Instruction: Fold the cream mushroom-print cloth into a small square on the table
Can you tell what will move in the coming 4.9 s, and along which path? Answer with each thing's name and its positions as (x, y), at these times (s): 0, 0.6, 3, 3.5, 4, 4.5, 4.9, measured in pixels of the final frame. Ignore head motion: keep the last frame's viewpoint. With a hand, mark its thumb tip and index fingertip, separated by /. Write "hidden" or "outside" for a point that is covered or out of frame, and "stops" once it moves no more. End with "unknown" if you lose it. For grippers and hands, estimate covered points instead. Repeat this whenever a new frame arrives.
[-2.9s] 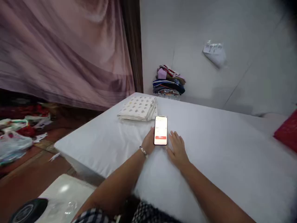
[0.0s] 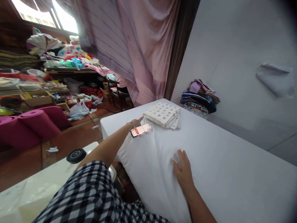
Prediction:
cream mushroom-print cloth: (162, 113) (165, 112) (246, 168) (212, 159) (234, 168) (222, 189) (212, 191)
left hand: (144, 117)/(141, 126) (154, 111)/(150, 112) (203, 125)/(201, 123) (199, 176)/(202, 167) (194, 124)/(192, 123) (182, 156)/(181, 157) (180, 155)/(176, 156)

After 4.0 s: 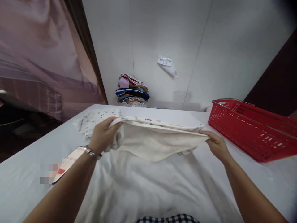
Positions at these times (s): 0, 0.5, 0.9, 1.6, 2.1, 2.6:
cream mushroom-print cloth: (158, 138) (156, 159) (153, 165) (159, 148) (163, 143) (163, 144)
left hand: (121, 123)/(122, 122) (122, 159)/(124, 159) (121, 159)/(120, 162) (125, 105)/(122, 105) (129, 140)/(126, 139) (126, 149)/(121, 152)
right hand: (202, 139)/(198, 134) (203, 165)/(197, 162) (199, 161)/(196, 161) (214, 110)/(215, 108) (184, 162)/(180, 158) (172, 169)/(165, 163)

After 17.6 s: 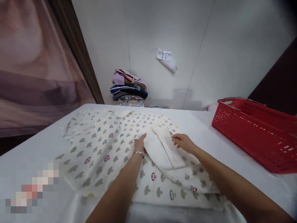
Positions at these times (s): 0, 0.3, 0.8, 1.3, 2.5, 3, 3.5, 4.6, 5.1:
cream mushroom-print cloth: (139, 158) (136, 158) (135, 155) (135, 155) (137, 157) (138, 156) (137, 155) (153, 165) (153, 161)
left hand: (147, 134)/(144, 135) (142, 133)/(141, 132) (140, 129)/(141, 129) (147, 131)/(151, 134) (152, 133)/(153, 128) (153, 132)/(155, 130) (152, 132)/(152, 126) (146, 154)/(154, 151) (142, 140)/(145, 139)
right hand: (173, 140)/(171, 140) (165, 136)/(166, 135) (151, 129)/(152, 130) (151, 136)/(150, 134) (151, 138)/(149, 139) (152, 140)/(152, 141) (157, 135)/(153, 135) (289, 187)/(282, 181) unknown

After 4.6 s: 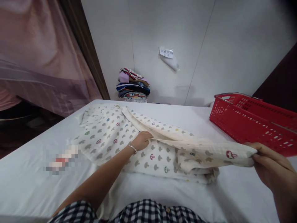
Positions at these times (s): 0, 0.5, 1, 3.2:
cream mushroom-print cloth: (151, 146) (152, 146) (152, 145) (150, 91)
left hand: (147, 141)/(154, 138) (143, 129)/(146, 128) (143, 126)/(145, 125) unknown

